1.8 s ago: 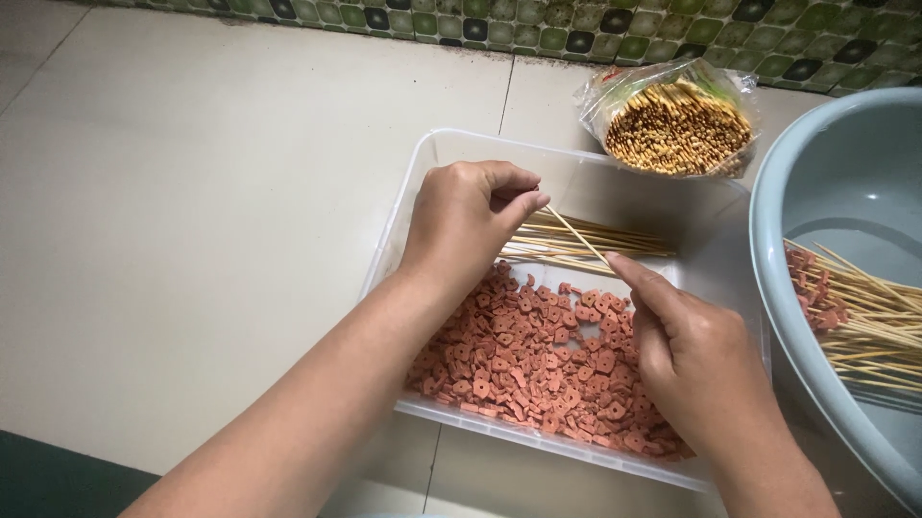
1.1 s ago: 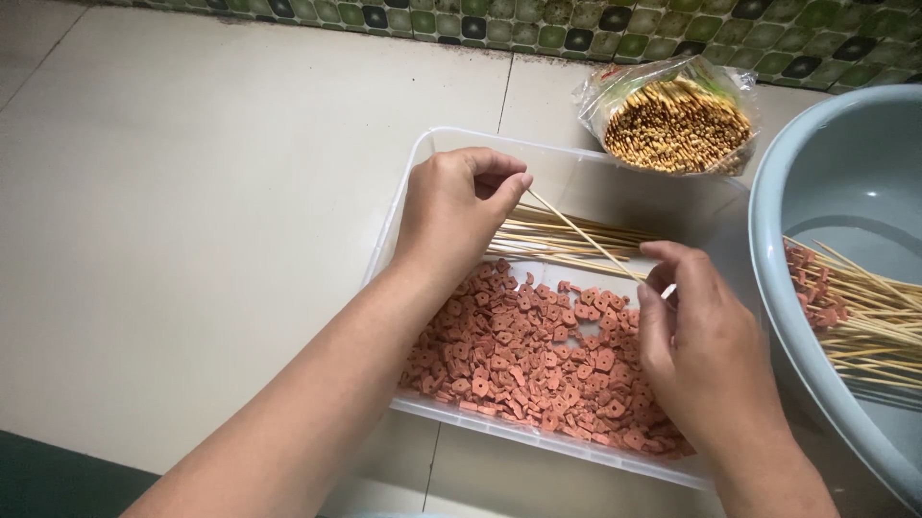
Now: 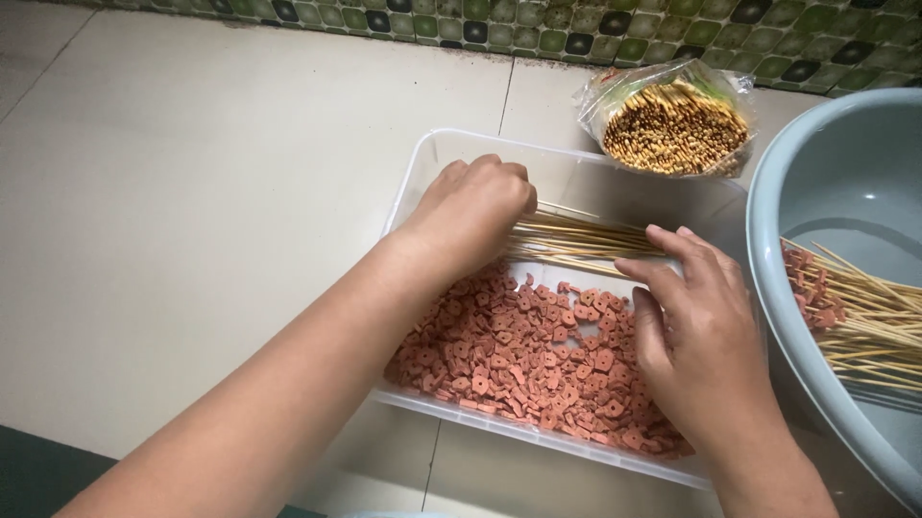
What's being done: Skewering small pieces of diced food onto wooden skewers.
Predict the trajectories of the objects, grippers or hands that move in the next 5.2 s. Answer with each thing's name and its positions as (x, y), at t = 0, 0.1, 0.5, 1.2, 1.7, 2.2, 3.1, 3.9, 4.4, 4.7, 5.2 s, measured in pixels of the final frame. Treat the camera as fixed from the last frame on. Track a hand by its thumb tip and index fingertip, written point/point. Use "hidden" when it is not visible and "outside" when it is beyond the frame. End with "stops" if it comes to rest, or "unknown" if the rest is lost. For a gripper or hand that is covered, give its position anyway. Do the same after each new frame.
wooden skewer: hidden hidden hidden hidden hidden hidden hidden (619, 201) (607, 209) (582, 224) (578, 229)
left hand: (504, 217)/(518, 218) (487, 212)/(509, 224) (556, 210)/(551, 196) (599, 121)/(605, 107) (603, 119)/(614, 116) (607, 99)/(621, 107) (639, 62)/(650, 70) (562, 112)/(577, 122) (626, 362)/(612, 349) (606, 416)/(601, 357) (598, 421)/(594, 392)
right hand: (647, 297)/(623, 263) (646, 298)/(622, 264) (641, 299)/(619, 265) (640, 303)/(616, 269) (639, 302)/(614, 271) (637, 304)/(611, 271) (629, 307)/(606, 277) (643, 289)/(642, 225) (648, 283)/(641, 249) (634, 291)/(620, 258) (630, 294)/(622, 262)

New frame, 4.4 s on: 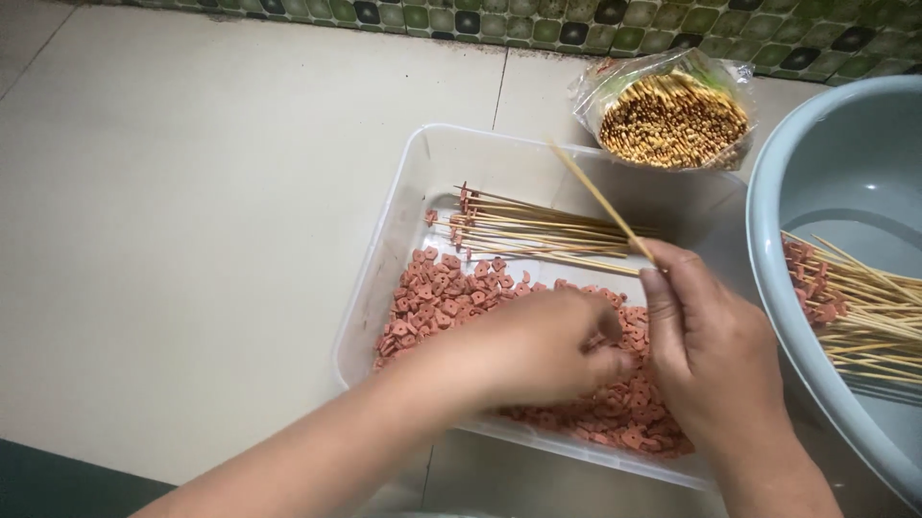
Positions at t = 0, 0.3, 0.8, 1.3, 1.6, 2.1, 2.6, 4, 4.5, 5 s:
wooden skewer: (606, 206) (581, 222) (577, 227) (572, 228) (572, 228) (571, 227) (579, 222) (578, 222) (595, 205) (588, 212)
left hand: (627, 364)/(612, 350) (607, 417)/(601, 356) (599, 423)/(594, 392) (581, 394)/(614, 407) (578, 424)/(597, 433) (642, 417)/(637, 378) (668, 450)/(647, 403) (611, 439)/(617, 448) (596, 214)/(595, 221) (549, 166)/(549, 162)
right hand: (649, 282)/(641, 247) (635, 291)/(620, 256) (631, 293)/(621, 260) (627, 295)/(617, 263) (626, 295)/(619, 262) (628, 293)/(617, 264) (635, 289)/(624, 261) (636, 291)/(625, 263) (643, 300)/(623, 230) (645, 311)/(613, 238)

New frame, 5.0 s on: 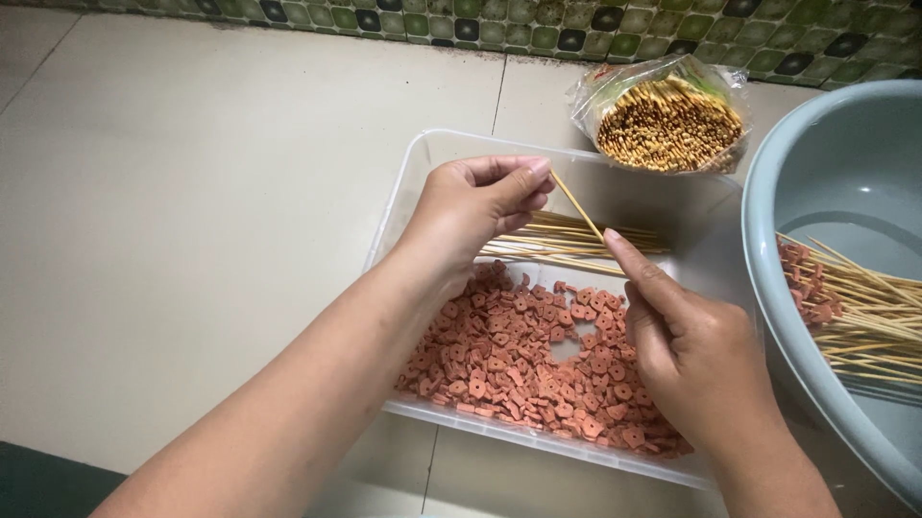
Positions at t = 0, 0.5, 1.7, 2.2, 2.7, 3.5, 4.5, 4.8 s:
wooden skewer: (585, 216) (578, 224) (582, 229) (576, 226) (579, 230) (578, 229) (579, 269) (579, 269)
left hand: (546, 170)/(547, 167) (546, 174)/(541, 170) (572, 186)/(567, 182) (545, 171)/(546, 165) (555, 188)/(550, 172) (582, 194)/(563, 165) (493, 197)/(507, 198) (604, 174)/(576, 146)
right hand: (642, 313)/(610, 241) (639, 316)/(605, 246) (639, 314)/(604, 245) (638, 314)/(603, 249) (638, 316)/(602, 249) (655, 302)/(631, 266) (647, 295)/(635, 237) (645, 296)/(632, 238)

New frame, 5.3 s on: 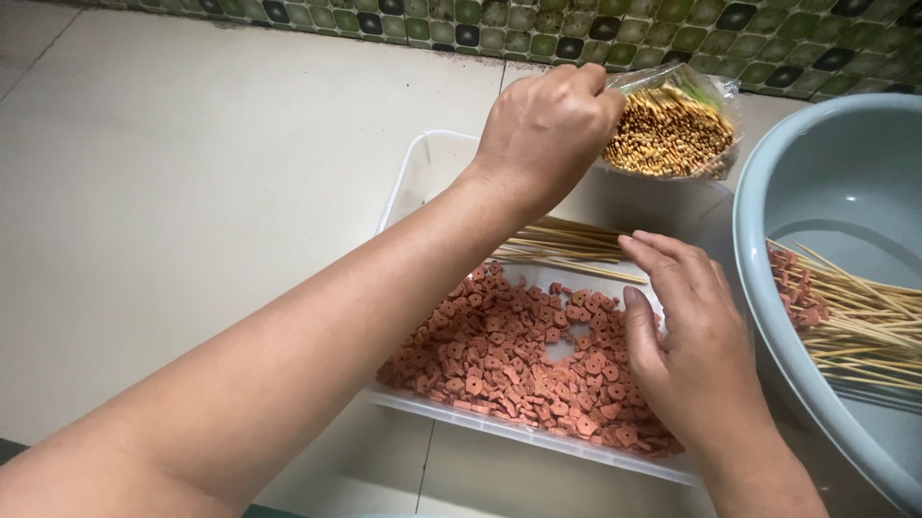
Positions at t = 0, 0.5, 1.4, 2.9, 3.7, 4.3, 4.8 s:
left hand: (583, 111)/(592, 116) (598, 88)/(611, 91) unknown
right hand: (636, 294)/(623, 240) (633, 293)/(620, 242) (647, 279)/(698, 201) (639, 282)/(623, 242) stops

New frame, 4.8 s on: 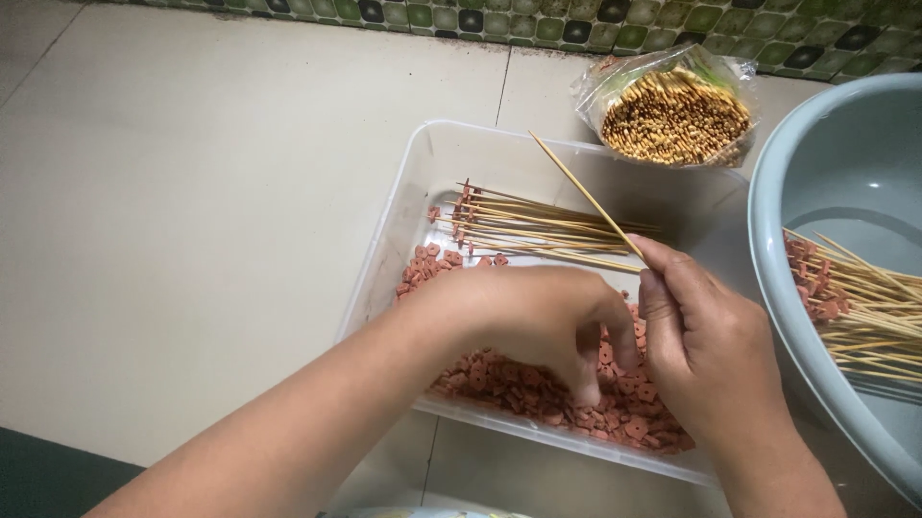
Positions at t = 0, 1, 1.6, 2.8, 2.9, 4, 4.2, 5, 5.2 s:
wooden skewer: (591, 200) (583, 204) (582, 205) (590, 250) (585, 241) hidden hidden hidden hidden
left hand: (587, 399)/(620, 370) (539, 145)/(538, 131) (539, 144)/(537, 132) (563, 240)/(573, 244) (530, 225)/(546, 229) (608, 171)/(577, 151) (579, 126)/(591, 112) (614, 84)/(630, 83) (704, 64)/(696, 58)
right hand: (648, 284)/(634, 241) (648, 306)/(615, 235) (647, 307)/(615, 236) (634, 302)/(615, 257) (639, 297)/(623, 245) (640, 291)/(622, 242) (641, 292)/(621, 243) stops

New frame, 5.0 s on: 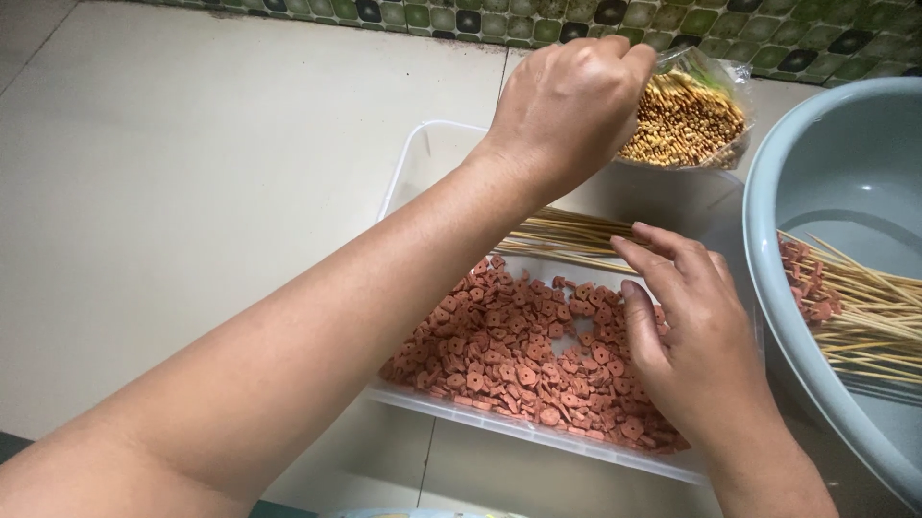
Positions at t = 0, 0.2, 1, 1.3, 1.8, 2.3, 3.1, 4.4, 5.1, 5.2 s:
wooden skewer: hidden hidden (658, 192) (655, 183) (647, 182) (643, 183) (639, 190) (623, 199) (581, 223) (581, 223)
left hand: (609, 82)/(625, 81) (698, 61)/(690, 54) (702, 457)/(713, 467) (641, 415)/(618, 392) (600, 422)/(590, 395) (597, 420)/(611, 413) (590, 379)/(622, 383) (574, 259)/(594, 242) (545, 179)/(537, 156) (546, 178)/(535, 154)
right hand: (638, 290)/(615, 241) (639, 291)/(619, 240) (674, 272)/(662, 218) (677, 262)/(658, 227) (671, 263)/(653, 233) (668, 263)/(648, 232) (664, 265)/(644, 232) (651, 276)/(638, 226) (634, 301)/(604, 243) (633, 303)/(603, 245)

